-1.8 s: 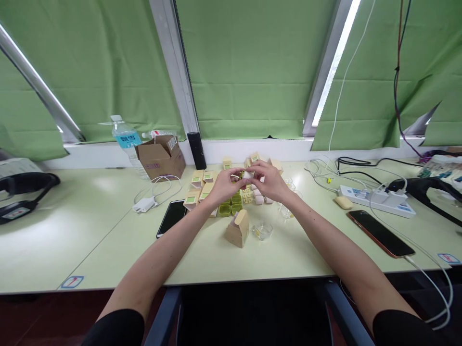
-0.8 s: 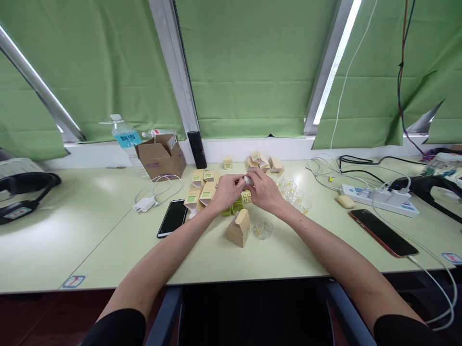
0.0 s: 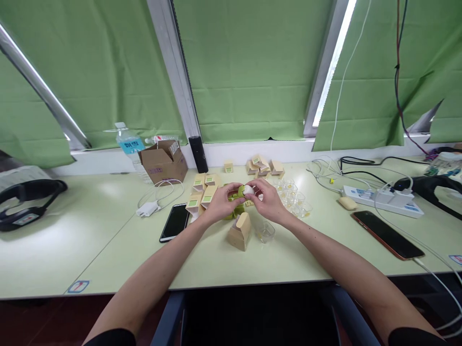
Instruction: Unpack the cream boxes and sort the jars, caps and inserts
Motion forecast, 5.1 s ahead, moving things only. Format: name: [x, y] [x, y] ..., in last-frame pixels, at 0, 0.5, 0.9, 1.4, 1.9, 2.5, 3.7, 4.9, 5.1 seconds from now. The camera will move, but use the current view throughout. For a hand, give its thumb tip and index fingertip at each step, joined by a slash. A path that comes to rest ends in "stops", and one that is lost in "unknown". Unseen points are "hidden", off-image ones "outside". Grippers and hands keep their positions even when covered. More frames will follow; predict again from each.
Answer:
white jar insert: [248, 191] [273, 171] [275, 207] stops
green square cap: [241, 192] [230, 188] [230, 187] [233, 187] [236, 187] [244, 188] [242, 194] [230, 189] [231, 189]
left hand: [247, 199]/[245, 188] [236, 194]/[234, 186] [236, 192]/[233, 182] [238, 194]/[236, 182] [240, 196]/[238, 180] [237, 189]/[237, 185] [245, 201]/[243, 187] [236, 196]/[232, 183] [236, 196]/[232, 183]
right hand: [246, 194]/[246, 190] [271, 175]/[272, 168] [277, 211]/[272, 209] [279, 213]/[274, 208] [265, 197]/[261, 188] [246, 196]/[241, 183] [245, 200]/[242, 193] [257, 209]/[256, 211] [255, 207]/[255, 208]

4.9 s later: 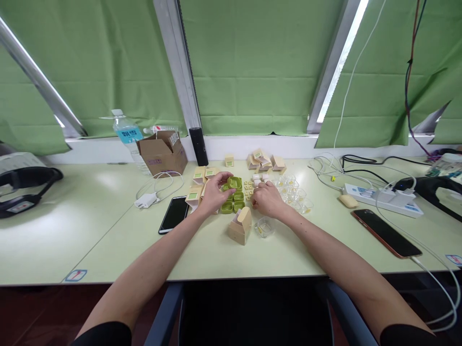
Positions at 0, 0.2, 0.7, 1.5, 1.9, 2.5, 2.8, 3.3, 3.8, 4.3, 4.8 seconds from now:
green square cap: [232, 183] [233, 182] [230, 183] [225, 218] [224, 222] stops
cream carton with green label: [240, 227] [240, 227] [240, 227] [275, 169] [274, 170] [271, 172] [268, 170] [260, 173] [253, 178] stops
left hand: [237, 190]/[233, 177] [237, 190]/[234, 177] [232, 191]/[230, 185] [224, 227]/[223, 220] [223, 230]/[228, 220] [227, 229]/[230, 219] [222, 202]/[223, 192] [254, 187]/[247, 167] [249, 194]/[240, 177] stops
right hand: [257, 204]/[256, 206] [255, 202]/[255, 203] [248, 235]/[227, 208] [270, 173]/[281, 159] [268, 174]/[279, 161] [266, 177]/[276, 161] [269, 170]/[275, 162] [266, 170]/[268, 167] [255, 180]/[259, 174] [252, 186]/[252, 178] [249, 189]/[250, 181]

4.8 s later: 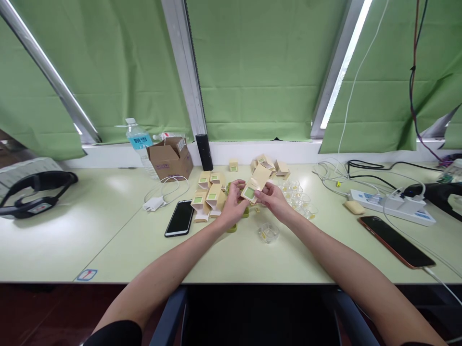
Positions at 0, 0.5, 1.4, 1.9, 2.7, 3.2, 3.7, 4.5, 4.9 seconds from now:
cream carton with green label: [256, 184] [259, 180] [258, 188] [256, 188] [207, 180] [207, 180] [212, 177] stops
clear square jar: [268, 233] [268, 233] [268, 233] [268, 233] [268, 233] [268, 233] [268, 233] [318, 230] [318, 228]
left hand: [253, 200]/[245, 185] [253, 203]/[248, 185] [259, 200]/[251, 184] [250, 189]/[244, 197] [203, 181]/[199, 188] [197, 176]/[195, 182] [199, 169]/[200, 174] [214, 173]/[215, 179] [216, 173]/[217, 178]
right hand: [253, 194]/[254, 185] [261, 182]/[258, 182] [258, 185]/[261, 182] [258, 184]/[262, 182] [256, 187]/[259, 187] [258, 185]/[261, 186] [262, 221]/[261, 210] [327, 231]/[311, 220] [332, 216]/[322, 210]

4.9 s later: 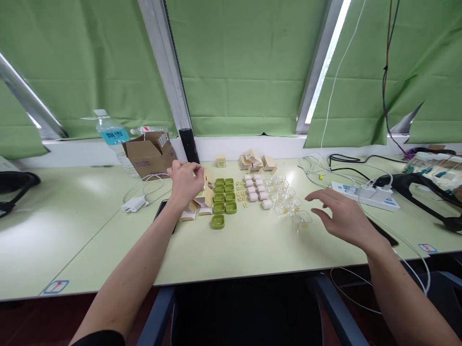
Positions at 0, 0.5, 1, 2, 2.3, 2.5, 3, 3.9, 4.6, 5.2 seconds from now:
cream carton with green label: [220, 161] [220, 161] [220, 162] [228, 148] [244, 193] [249, 213] [246, 218] [242, 223] [245, 223] [246, 224]
left hand: [202, 170]/[203, 175] [214, 164]/[214, 158] [228, 167]/[223, 159] [224, 154]/[224, 145] [239, 203]/[233, 179] [242, 222]/[241, 197] [240, 229]/[243, 201] [241, 227]/[242, 208] [241, 226]/[241, 217] [243, 230]/[241, 214]
right hand: [314, 207]/[305, 202] [237, 241]/[244, 242] [236, 241]/[242, 240] [239, 218]/[240, 217] [261, 184]/[262, 178] [259, 206]/[247, 188] [247, 230]/[242, 208] [249, 223]/[231, 201] [250, 226]/[226, 213] [257, 192]/[257, 185]

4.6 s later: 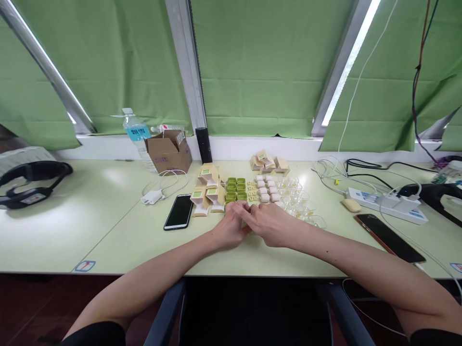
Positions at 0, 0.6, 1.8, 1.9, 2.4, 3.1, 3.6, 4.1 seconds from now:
cream carton with green label: [258, 223] [260, 223] [260, 218] [260, 218] [258, 213] [255, 213] [254, 208] [253, 194]
cream jar with green cap: hidden hidden [260, 218] [260, 218] [257, 218] [272, 201] [284, 225] [282, 230]
left hand: [252, 225]/[252, 217] [254, 229]/[253, 213] [255, 229]/[262, 215] [256, 229]/[258, 214] [256, 229]/[250, 215] [253, 223]/[247, 211] [252, 218]/[245, 203] [243, 193]/[244, 182]
right hand: [262, 226]/[239, 211] [270, 193]/[270, 185] [269, 210]/[265, 212] [269, 209]/[267, 214] [260, 215]/[259, 216] [276, 190]/[278, 194] [286, 219]/[287, 222] [264, 189]/[258, 193]

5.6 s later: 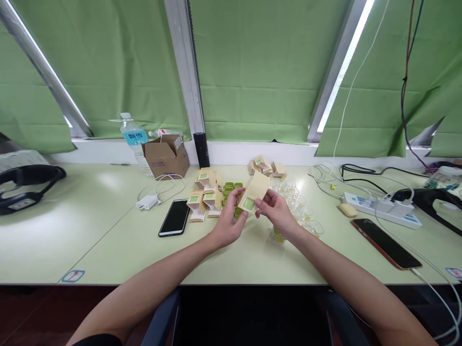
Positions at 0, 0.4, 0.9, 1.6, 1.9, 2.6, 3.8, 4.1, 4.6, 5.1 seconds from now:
cream carton with green label: [254, 193] [251, 196] [254, 193] [253, 193] [254, 195] [254, 196] [238, 167] [244, 170] stops
cream jar with green cap: [278, 235] [278, 235] [278, 235] [278, 235] [278, 235] [278, 235] [278, 235] [278, 235] [282, 231] [260, 227]
left hand: [249, 210]/[246, 191] [247, 213]/[244, 193] [249, 207]/[246, 190] [252, 214]/[248, 189] [244, 206]/[252, 192] [249, 206]/[248, 194] [237, 165]/[234, 168] [235, 160]/[234, 163] [242, 206]/[247, 204] [254, 238]/[254, 209]
right hand: [254, 201]/[255, 192] [252, 201]/[253, 195] [257, 196]/[256, 194] [259, 194]/[258, 194] [259, 193]/[260, 191] [257, 196]/[261, 194] [286, 187]/[286, 185] [288, 187]/[288, 186] [284, 227]/[284, 222] [263, 221]/[262, 222]

